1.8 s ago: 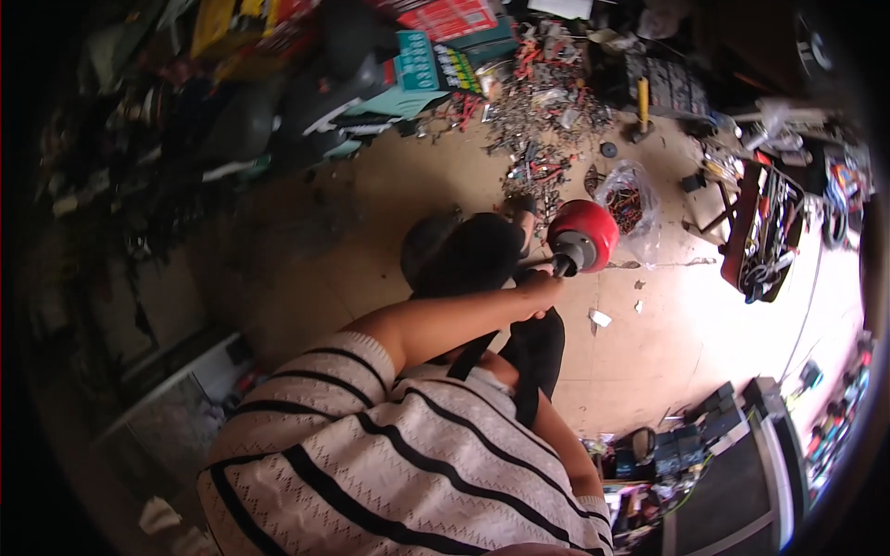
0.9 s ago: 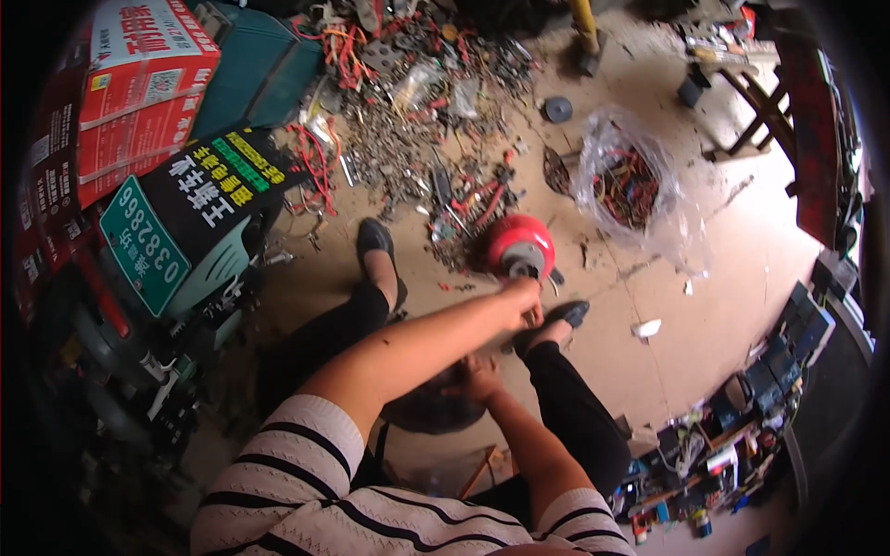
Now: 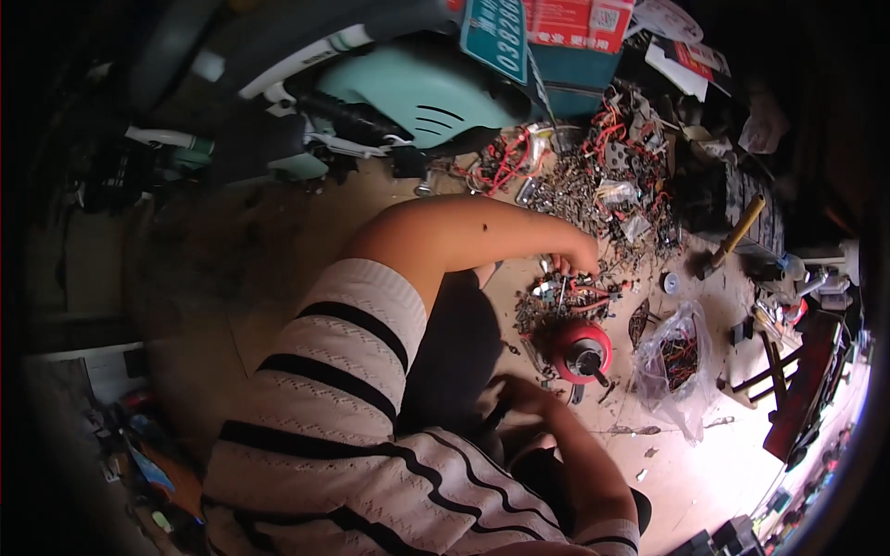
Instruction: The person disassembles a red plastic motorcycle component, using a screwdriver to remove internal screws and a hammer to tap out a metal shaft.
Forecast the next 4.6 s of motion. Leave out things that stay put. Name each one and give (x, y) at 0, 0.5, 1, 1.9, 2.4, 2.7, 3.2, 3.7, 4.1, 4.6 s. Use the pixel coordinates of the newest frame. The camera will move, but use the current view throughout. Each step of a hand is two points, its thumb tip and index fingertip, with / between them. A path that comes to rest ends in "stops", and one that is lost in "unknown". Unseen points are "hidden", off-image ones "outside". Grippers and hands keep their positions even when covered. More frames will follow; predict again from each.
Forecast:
metal floor fan: hidden hidden (170, 297) (189, 276) (178, 271) (188, 264) (192, 273) (205, 289) (209, 282) (209, 282)
left hand: (594, 275)/(578, 277) (626, 253)/(623, 242) (198, 295)/(183, 292) (215, 273)/(215, 276) (177, 234)/(158, 233) (165, 251)/(146, 238) (177, 262)/(151, 262) (176, 274)/(149, 282) (178, 244)/(156, 245) (489, 296)/(512, 256)
right hand: (501, 400)/(494, 385) (618, 303)/(621, 251) (687, 436)/(684, 434) (690, 418)/(686, 415) (693, 445)/(690, 441) (694, 461)/(690, 455) (691, 435)/(689, 425) (673, 456)/(671, 442) (652, 456)/(659, 440) (629, 469)/(635, 447)

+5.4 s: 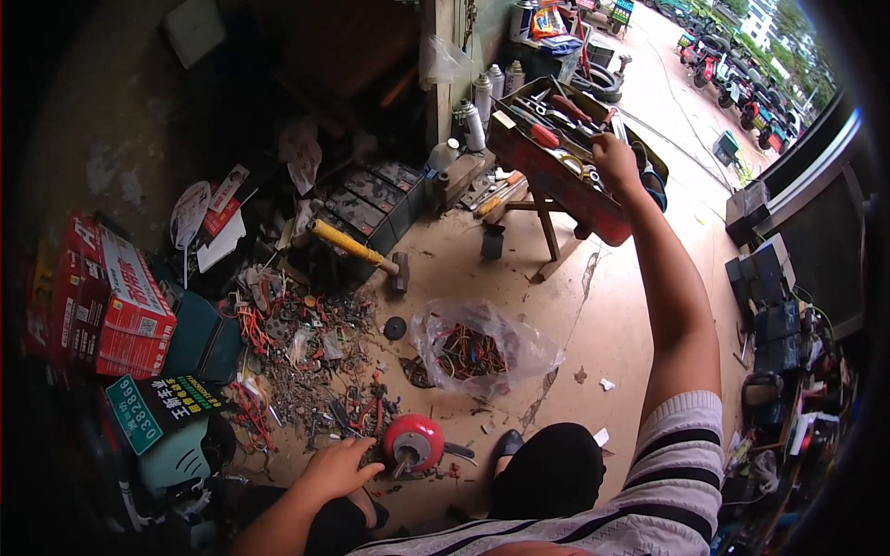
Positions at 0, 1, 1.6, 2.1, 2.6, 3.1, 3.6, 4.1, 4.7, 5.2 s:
red and black screwdriver: hidden (546, 133) (489, 357) (468, 455) (444, 461) (442, 458) (440, 456) (444, 452) hidden hidden
left hand: (381, 471)/(372, 443) (372, 478)/(365, 452) (351, 467)/(340, 447) (414, 458)/(405, 441) (388, 451)/(393, 435) (381, 434)/(388, 425) (385, 429)/(391, 420) (390, 430)/(396, 422) (421, 459)/(421, 450) (421, 456)/(415, 454)
right hand: (595, 143)/(594, 142) (549, 145)/(550, 133) (492, 368)/(494, 368) (475, 461)/(480, 450) (452, 469)/(455, 459) (450, 465)/(457, 456) (445, 462)/(455, 454) (448, 458)/(457, 451) (430, 450)/(435, 456) (450, 471)/(452, 468)

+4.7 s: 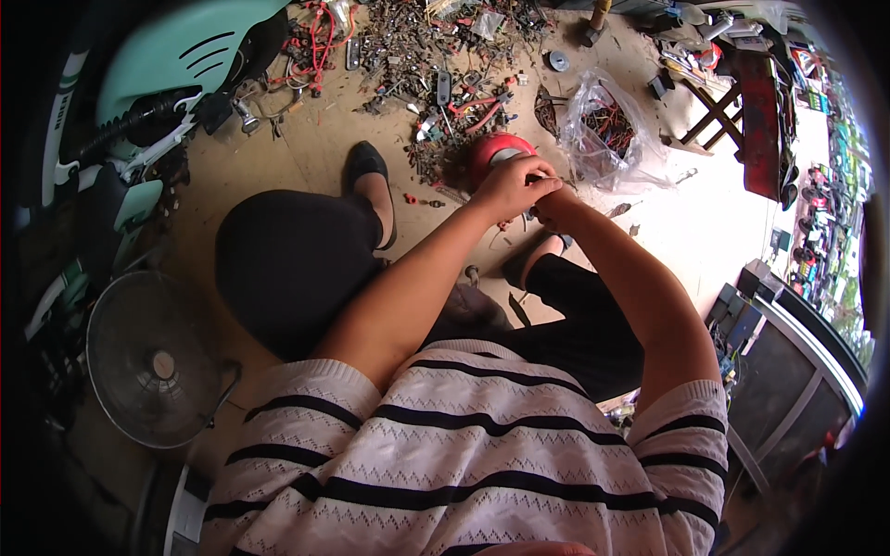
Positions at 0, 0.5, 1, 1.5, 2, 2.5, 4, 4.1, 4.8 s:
left hand: (557, 187)/(552, 178) (554, 185)/(542, 179) (493, 137)/(491, 152) (560, 181)/(553, 168) (481, 116)/(485, 128) (498, 192)/(502, 197) (536, 191)/(541, 197) (537, 192)/(541, 197) (522, 196)/(528, 200)
right hand: (522, 186)/(524, 195) (527, 220)/(527, 218) (532, 208)/(538, 204) (529, 194)/(536, 179) (533, 188)/(549, 182) (549, 197)/(559, 195) (550, 212)/(556, 207) (552, 213)/(558, 208) (562, 219)/(565, 208)

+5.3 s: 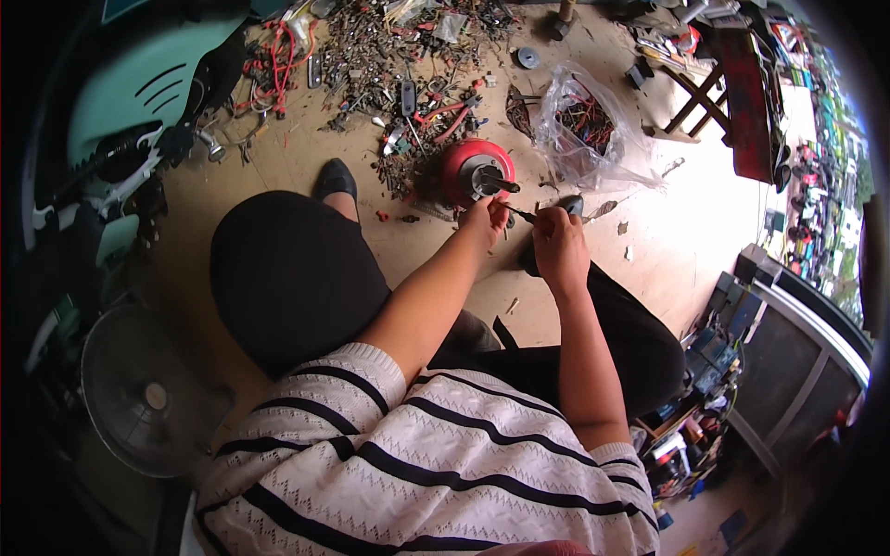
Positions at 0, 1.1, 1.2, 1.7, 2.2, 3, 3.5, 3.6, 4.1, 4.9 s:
red round plastic component with metal shaft: (480, 174) (480, 174) (480, 174) (476, 173) (485, 182) (488, 186) (465, 187) stops
red and black screwdriver: (527, 217) (540, 203) (542, 200) (489, 196) (517, 197) (566, 200) (526, 206) stops
left hand: (491, 195)/(496, 195) (499, 202)/(504, 208) (505, 210)/(507, 217) (474, 199)/(482, 206) (480, 201)/(483, 208) (491, 200)/(486, 202) (458, 181)/(453, 178) (456, 180)/(452, 177) (449, 175)/(447, 173) (456, 178)/(454, 177)
right hand: (542, 228)/(545, 217) (545, 211)/(554, 205) (548, 206)/(559, 203) (473, 200)/(506, 150) (482, 204)/(511, 176) (556, 188)/(561, 195) (533, 198)/(535, 201) (530, 201)/(534, 201) (520, 200)/(525, 201) (522, 199)/(527, 200)

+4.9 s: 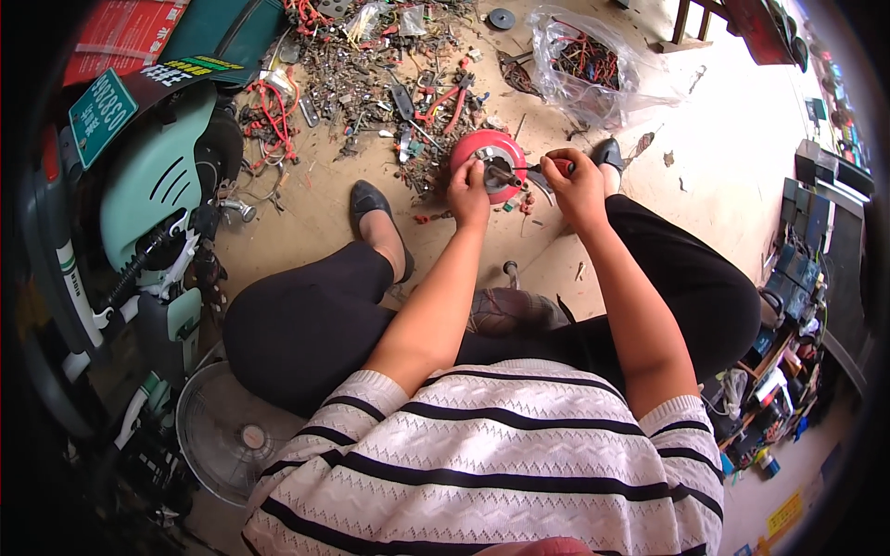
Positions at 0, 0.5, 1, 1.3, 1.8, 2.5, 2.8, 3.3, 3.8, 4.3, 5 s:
red and black screwdriver: (544, 167) (532, 180) (539, 184) (536, 192) (524, 191) (520, 189) (513, 185) (527, 183) (520, 191) (526, 195) (525, 200)
left hand: (477, 161)/(476, 161) (481, 157)/(481, 159) (484, 153)/(483, 158) (478, 150)/(478, 158) (477, 149)/(478, 157) (482, 148)/(484, 157) (487, 151)/(488, 157) (492, 150)/(494, 160) (493, 148)/(494, 157) (492, 149)/(492, 155) (476, 154)/(479, 156)
right hand: (543, 161)/(550, 161) (528, 182)/(545, 188) (536, 190)/(550, 200) (539, 202)/(549, 209) (526, 202)/(536, 203) (523, 201)/(533, 201) (513, 187)/(527, 205) (536, 196)/(545, 191) (524, 201)/(539, 193) (533, 204)/(544, 201) (522, 207)/(536, 207)

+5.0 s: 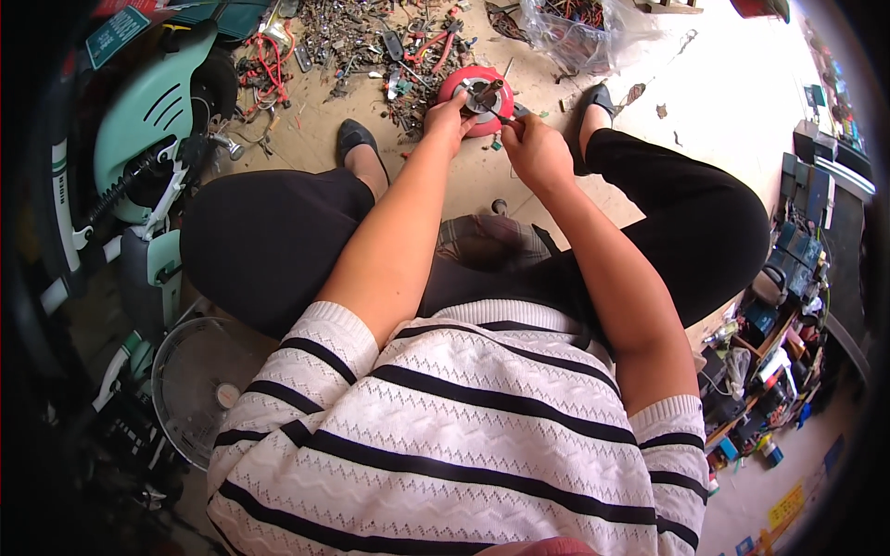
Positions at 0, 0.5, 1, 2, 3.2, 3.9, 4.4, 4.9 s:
left hand: (463, 90)/(467, 96) (463, 91)/(466, 95) (465, 91)/(467, 95) (465, 96)/(468, 102) (463, 104)/(457, 103) (468, 101)/(468, 95) (464, 97)/(460, 93) (460, 100)/(446, 103)
right hand: (507, 128)/(522, 133) (508, 128)/(521, 131) (511, 131)/(520, 132) (517, 130)/(525, 131) (517, 122)/(518, 130) (524, 130)/(526, 135) (533, 126)/(534, 127) (538, 123)/(539, 128)

